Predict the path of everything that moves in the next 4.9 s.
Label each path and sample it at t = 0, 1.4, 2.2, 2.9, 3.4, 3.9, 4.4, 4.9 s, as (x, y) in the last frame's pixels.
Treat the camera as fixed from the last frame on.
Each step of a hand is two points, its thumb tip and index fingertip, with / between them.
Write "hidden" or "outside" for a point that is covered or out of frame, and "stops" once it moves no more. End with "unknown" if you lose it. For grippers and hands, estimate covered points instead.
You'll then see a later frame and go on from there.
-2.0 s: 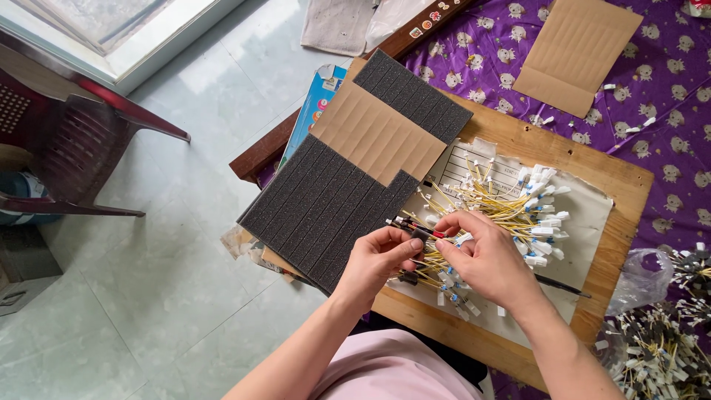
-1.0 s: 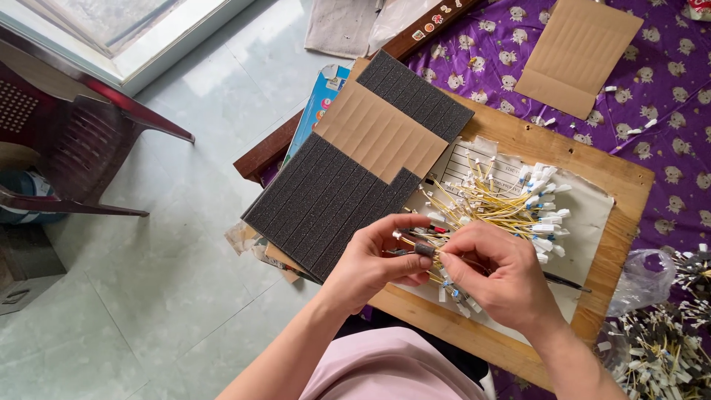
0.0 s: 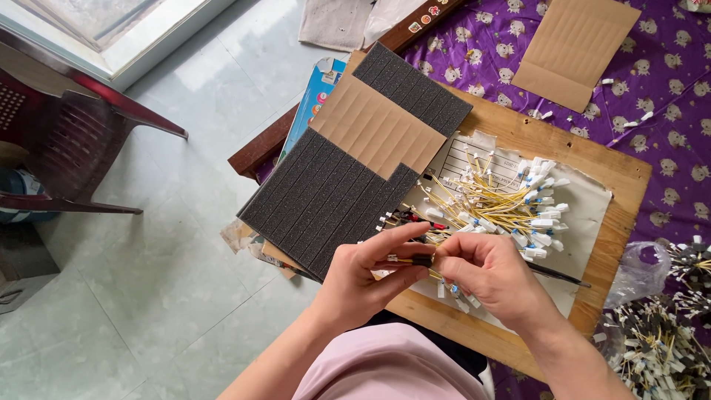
yellow wire with white connectors: hidden (499, 198) (471, 194) (440, 231) (439, 234) (437, 238) (428, 245) (429, 253)
small black foam piece: hidden hidden (391, 161) (423, 237) (420, 233) (420, 225) (416, 240) (418, 254)
left hand: (424, 273)/(429, 228) (390, 173)/(395, 174) (391, 175)/(383, 165) (420, 243)/(416, 242) (425, 228)/(417, 235) (388, 216)/(426, 238) (405, 240)/(414, 222) (420, 266)/(420, 212)
right hand: (435, 264)/(438, 273) (506, 186)/(507, 190) (475, 188)/(470, 186) (440, 234)/(434, 222) (440, 234)/(433, 222) (437, 239)/(435, 241) (435, 246)/(428, 248) (432, 258)/(432, 265)

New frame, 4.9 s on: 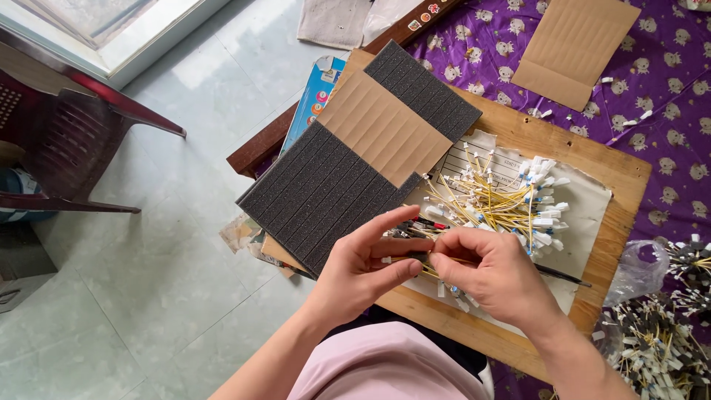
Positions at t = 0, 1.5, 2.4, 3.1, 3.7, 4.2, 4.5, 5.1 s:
yellow wire with white connectors: hidden (524, 209) (491, 191) (437, 223) (436, 229) (442, 230) (431, 237) (427, 245)
small black foam piece: hidden (414, 186) (374, 203) (373, 224) (419, 233) (424, 231) (420, 222) (414, 237)
left hand: (420, 267)/(421, 213) (394, 190)/(413, 188) (376, 211)/(372, 200) (371, 221)/(376, 220) (425, 234)/(420, 236) (411, 232)/(411, 245) (386, 201)/(428, 225) (388, 208)/(414, 200)
right hand: (432, 259)/(432, 267) (538, 211)/(536, 207) (476, 220)/(469, 213) (442, 234)/(424, 222) (440, 236)/(429, 197) (441, 229)/(435, 227) (439, 241)/(436, 243) (433, 249)/(434, 252)

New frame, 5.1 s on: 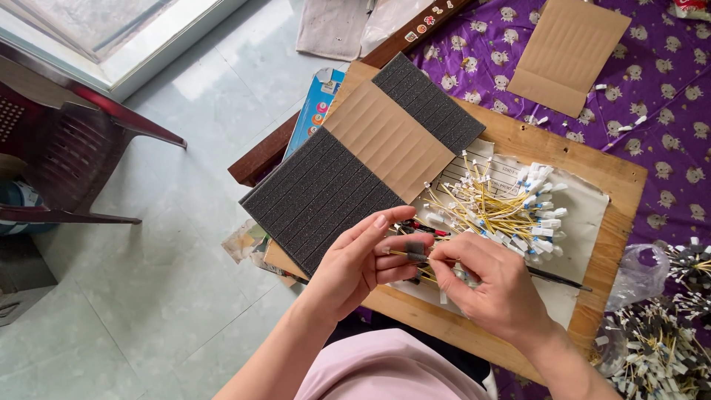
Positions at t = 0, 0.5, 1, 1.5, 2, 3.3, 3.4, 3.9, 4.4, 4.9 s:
black foam sheet with brown backing: (363, 168) (363, 168) (363, 168) (351, 186) (343, 185) stops
yellow wire with white connectors: hidden hidden hidden hidden (495, 209) (441, 244) (444, 244) (441, 242) (442, 251) (434, 256)
left hand: (389, 223)/(415, 213) (423, 281)/(432, 254) (339, 206)/(344, 199) (286, 229)/(270, 215) (351, 224)/(358, 195) (417, 252)/(411, 250) (421, 251)/(414, 251) (427, 236)/(410, 239) (409, 231)/(437, 243) (393, 228)/(410, 215)
right hand: (435, 262)/(436, 265) (429, 279)/(432, 289) (498, 218)/(499, 199) (476, 228)/(485, 230) (499, 214)/(497, 220) (444, 249)/(434, 232) (445, 247)/(433, 235) (446, 249)/(436, 239) (447, 258)/(444, 259) (440, 261)/(437, 258)

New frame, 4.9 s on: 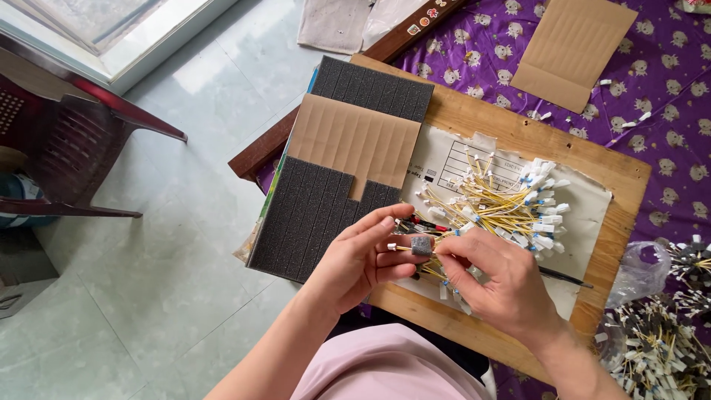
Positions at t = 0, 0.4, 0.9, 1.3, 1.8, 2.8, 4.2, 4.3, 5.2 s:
small black foam piece: (421, 246) (424, 261) hidden hidden hidden hidden hidden hidden hidden
yellow wire with white connectors: hidden hidden hidden (507, 193) (494, 201) (456, 213) (441, 222) (436, 229) (438, 237)
small black foam piece: hidden hidden hidden hidden (345, 189) (417, 175) (343, 194) (359, 205) (421, 237)
left hand: (394, 224)/(411, 211) (421, 276)/(418, 215) (398, 243)/(406, 232) (337, 202)/(347, 191) (346, 197)/(336, 189) (427, 222)/(400, 180) (351, 212)/(336, 207) (364, 219)/(352, 213) (424, 239)/(412, 249)
right hand: (440, 257)/(438, 255) (440, 262)/(443, 274) (499, 201)/(496, 199) (517, 193)/(516, 193) (503, 203)/(496, 202) (475, 222)/(479, 212) (440, 223)/(437, 222) (436, 231)/(435, 230) (441, 238)/(434, 229)

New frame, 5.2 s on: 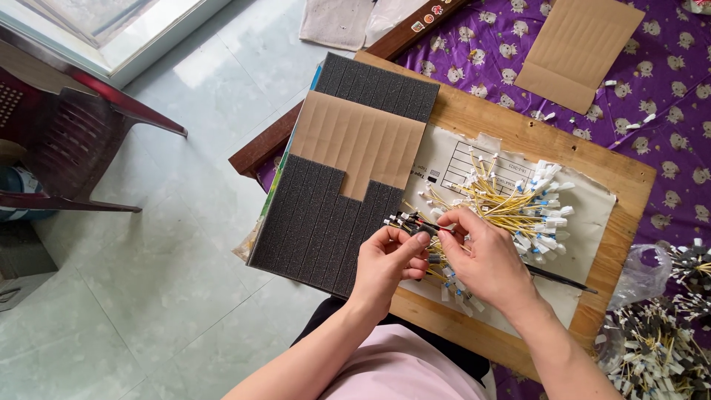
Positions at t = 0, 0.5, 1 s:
yellow wire with white connectors: (441, 233) (445, 231) (436, 248)
left hand: (427, 235)/(414, 245) (408, 222)/(437, 248) (428, 256)/(427, 219)
right hand: (443, 235)/(437, 225) (446, 234)/(445, 235) (442, 252)/(441, 256)

